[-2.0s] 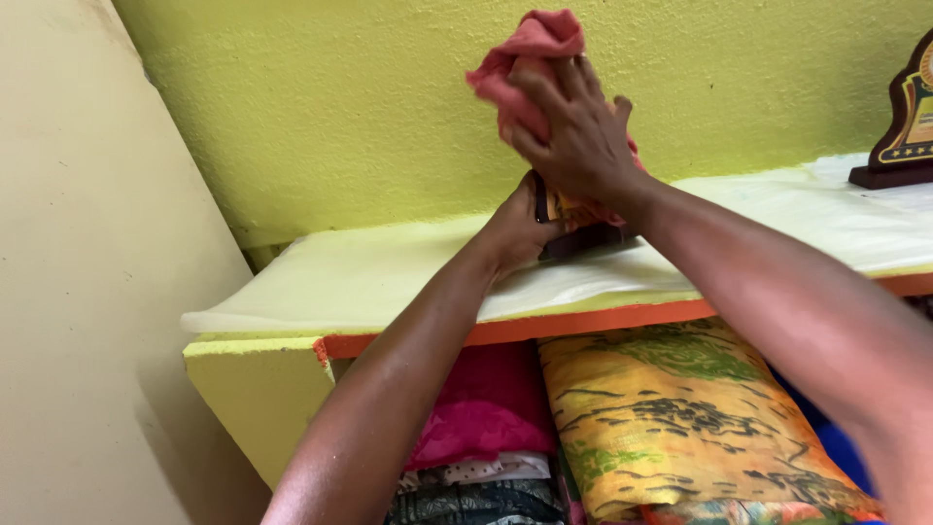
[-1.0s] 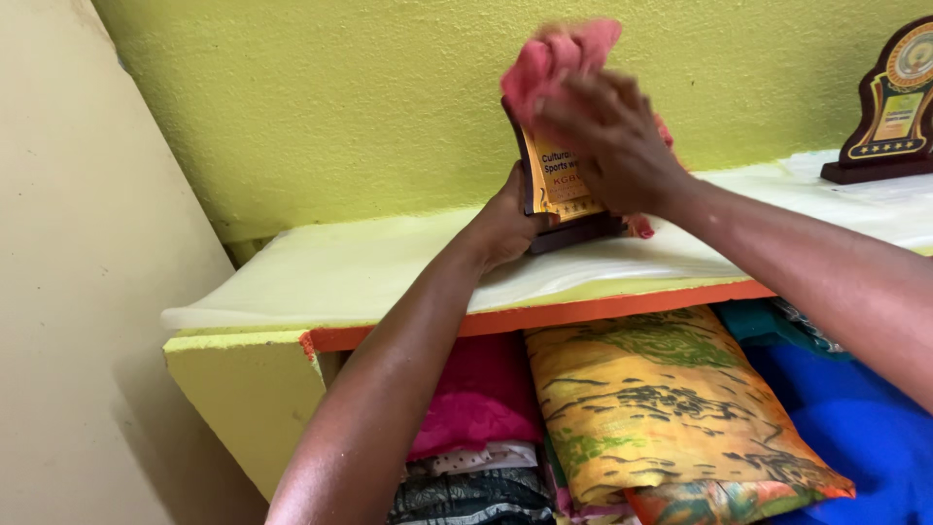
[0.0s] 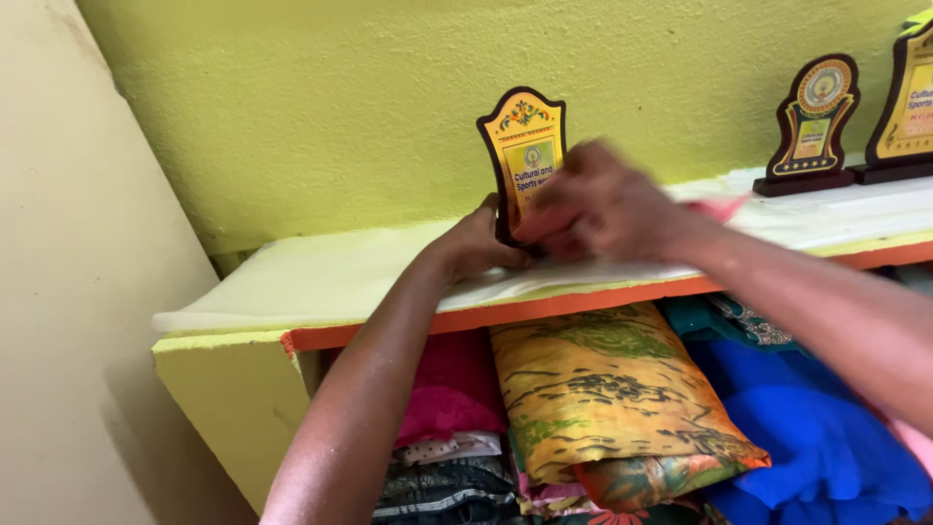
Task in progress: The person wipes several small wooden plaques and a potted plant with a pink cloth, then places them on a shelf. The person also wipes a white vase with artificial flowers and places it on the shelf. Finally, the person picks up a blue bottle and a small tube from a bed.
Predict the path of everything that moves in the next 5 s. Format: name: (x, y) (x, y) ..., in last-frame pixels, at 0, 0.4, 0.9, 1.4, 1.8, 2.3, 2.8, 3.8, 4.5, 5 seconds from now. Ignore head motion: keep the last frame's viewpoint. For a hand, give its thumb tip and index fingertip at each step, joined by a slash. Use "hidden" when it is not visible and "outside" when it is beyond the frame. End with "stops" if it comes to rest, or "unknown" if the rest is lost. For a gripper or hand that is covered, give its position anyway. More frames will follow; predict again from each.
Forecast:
pink cloth: (551, 219) (582, 214) (490, 162) (548, 180) (585, 144) (534, 220) (642, 186) (510, 54) (567, 113) (544, 241)
shield-shaped wooden plaque: (529, 172) (526, 165) (534, 126) (509, 175) (524, 178) (518, 170) (513, 131) (531, 209) (521, 117) (478, 110)
left hand: (531, 269)/(519, 200) (528, 260)/(523, 202) (528, 262)/(535, 231) (522, 259)/(517, 200) (520, 207)/(527, 199) (512, 198)/(532, 191) (498, 171)/(482, 147) (475, 108)/(543, 85) (532, 136)/(529, 62) (491, 143)/(464, 45)
right hand: (575, 216)/(546, 200) (581, 221)/(578, 211) (506, 216)/(480, 179) (533, 119)/(561, 111) (593, 180)/(589, 140) (566, 261)/(544, 263) (633, 156)/(625, 131) (503, 133)/(488, 79) (554, 140)/(561, 93) (534, 197)/(522, 183)

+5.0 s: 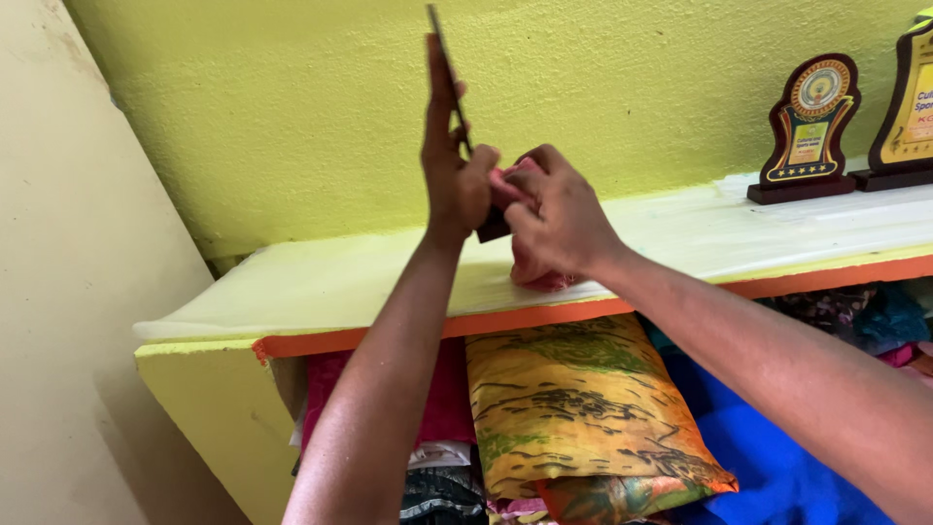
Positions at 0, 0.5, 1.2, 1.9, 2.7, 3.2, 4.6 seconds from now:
pink cloth: (528, 248) (535, 214) (533, 212) (595, 172) (552, 162) (528, 250) (528, 250)
shield-shaped wooden plaque: (459, 124) (484, 119) (475, 126) (437, 134) (464, 160) (446, 111) (732, 138)
small round-topped wooden plaque: (809, 131) (809, 131) (809, 131) (809, 131) (809, 131) (809, 131) (890, 119)
left hand: (476, 154)/(440, 65) (499, 155)/(463, 57) (498, 162)/(447, 66) (460, 127)/(371, 86) (449, 142)/(460, 137) (478, 97)/(402, 69) (715, 120)/(693, 90)
right hand: (516, 205)/(507, 191) (537, 205)/(514, 179) (539, 212)/(523, 199) (604, 146)/(582, 125) (597, 85)/(579, 97) (525, 201)/(522, 188) (898, 67)/(880, 47)

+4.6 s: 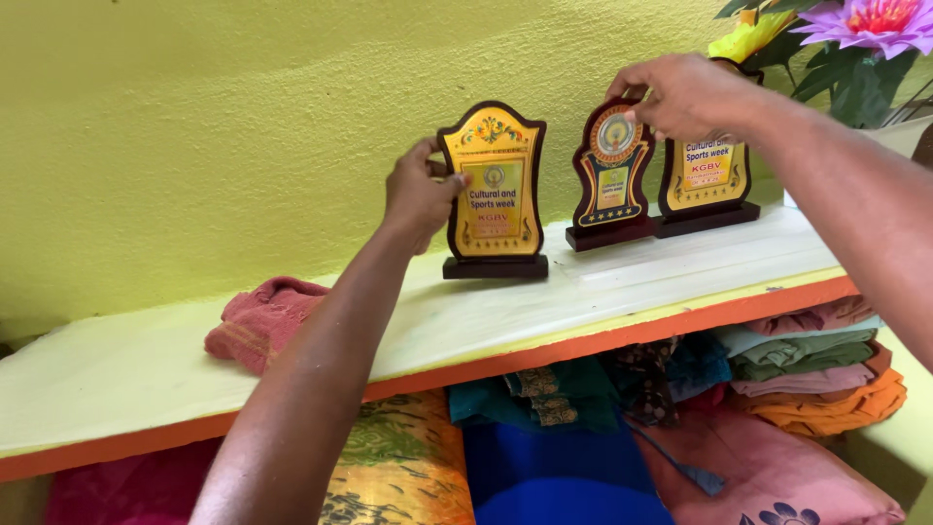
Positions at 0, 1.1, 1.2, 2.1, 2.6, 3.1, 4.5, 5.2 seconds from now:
shield-shaped wooden plaque: (493, 193) (530, 193) (532, 192) (507, 181) (507, 181) (507, 181) (507, 181) (528, 200)
small round-topped wooden plaque: (612, 175) (644, 186) (644, 185) (632, 187) stops
shield-shaped wooden plaque: (707, 163) (707, 163) (707, 163) (704, 147) (730, 137) (726, 142) (728, 159) (728, 159)
left hand: (467, 176)/(449, 144) (502, 177)/(495, 150) (506, 178)/(494, 154) (608, 128)/(608, 84) (595, 116)/(622, 115) (585, 122)/(615, 119) (588, 129)/(598, 73) (519, 126)/(529, 107)
right hand: (623, 120)/(616, 98) (651, 125)/(641, 98) (647, 125)/(638, 94) (706, 78)/(678, 74) (732, 59)/(710, 53) (722, 66)/(704, 63) (664, 114)/(640, 74) (624, 124)/(616, 112)

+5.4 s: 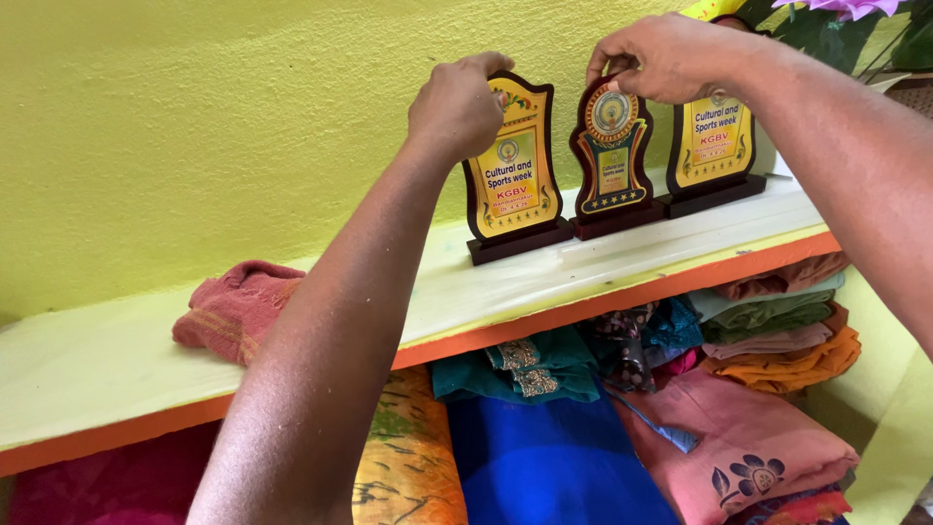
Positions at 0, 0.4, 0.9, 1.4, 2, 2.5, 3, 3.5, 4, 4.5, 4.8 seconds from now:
pink cloth: (236, 309) (236, 309) (236, 309) (136, 337) (65, 338) outside outside outside outside outside hidden
shield-shaped wooden plaque: (512, 169) (482, 158) stops
left hand: (508, 97)/(508, 66) (522, 83)/(491, 42) (340, 90)/(330, 123) (141, 261)/(134, 234) outside outside outside outside (211, 266)/(231, 279) outside/(789, 405) unknown
right hand: (607, 88)/(596, 75) (602, 38)/(601, 10) (452, 81)/(455, 66) (201, 336)/(228, 278) (141, 346)/(155, 292) outside outside (164, 210)/(158, 209) (321, 249)/(337, 243) unknown

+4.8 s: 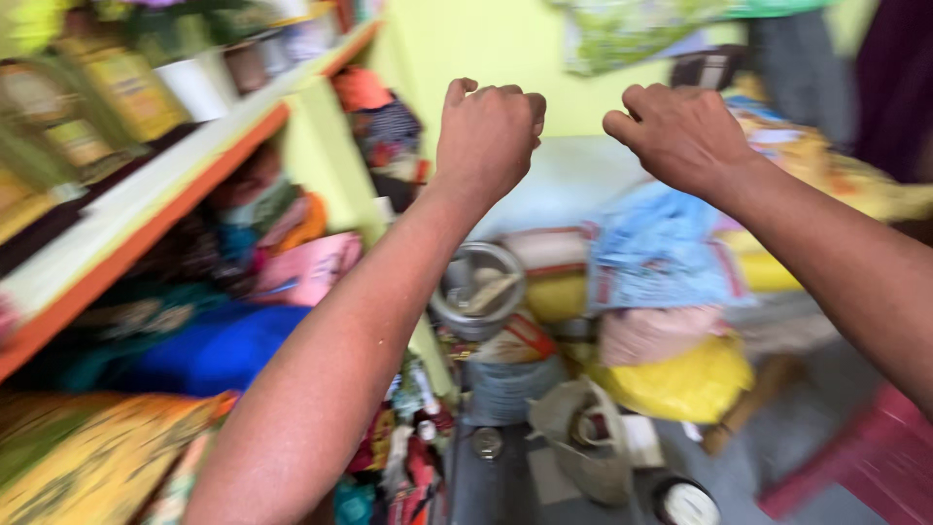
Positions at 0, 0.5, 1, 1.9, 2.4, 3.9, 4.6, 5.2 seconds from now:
left hand: (526, 139)/(524, 137) outside outside unknown
right hand: (638, 133)/(627, 125) outside unknown

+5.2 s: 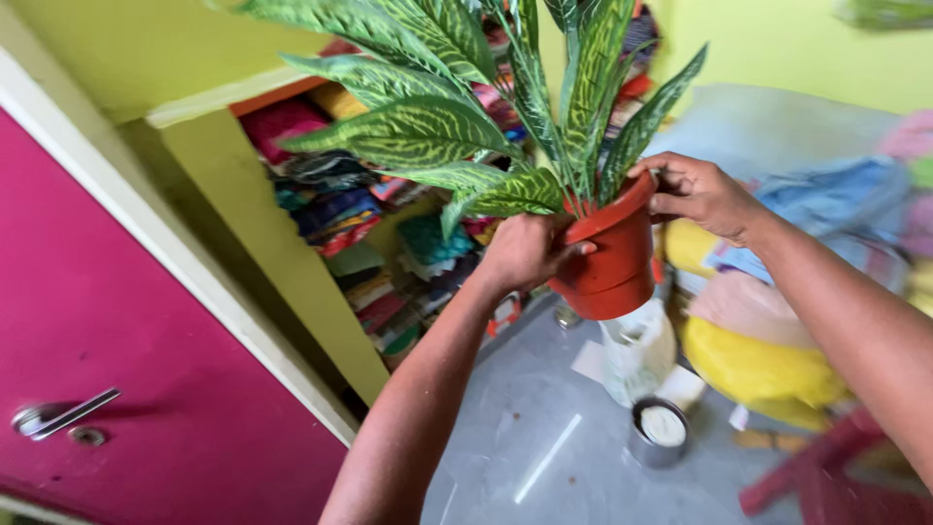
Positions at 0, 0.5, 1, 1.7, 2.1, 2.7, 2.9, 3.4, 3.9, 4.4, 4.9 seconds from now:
pink cloth: hidden (384, 31) (384, 31) (385, 54) (378, 41) outside outside (584, 51) (663, 54) (661, 73) (633, 113)
leafy plant in orange pot: (590, 226) (401, 148) (335, 56) (319, 34) (309, 49) (375, 39) (435, 69) (549, 101) (583, 114) (614, 102) (582, 126)
left hand: (591, 249)/(565, 236) (418, 141)/(401, 144) (347, 13)/(320, 23) outside outside/(317, 5) outside/(367, 4) (437, 28)/(420, 43) (556, 89)/(546, 95) (600, 108)/(593, 116) (640, 93)/(624, 100) (599, 101)/(594, 133)
right hand: (650, 202)/(634, 176) (517, 128)/(516, 123) (416, 55)/(416, 57) (364, 53)/(365, 51) (362, 32)/(368, 29) outside outside (558, 44)/(547, 43) (617, 116)/(628, 78) (625, 99)/(629, 94) (599, 119)/(606, 108)

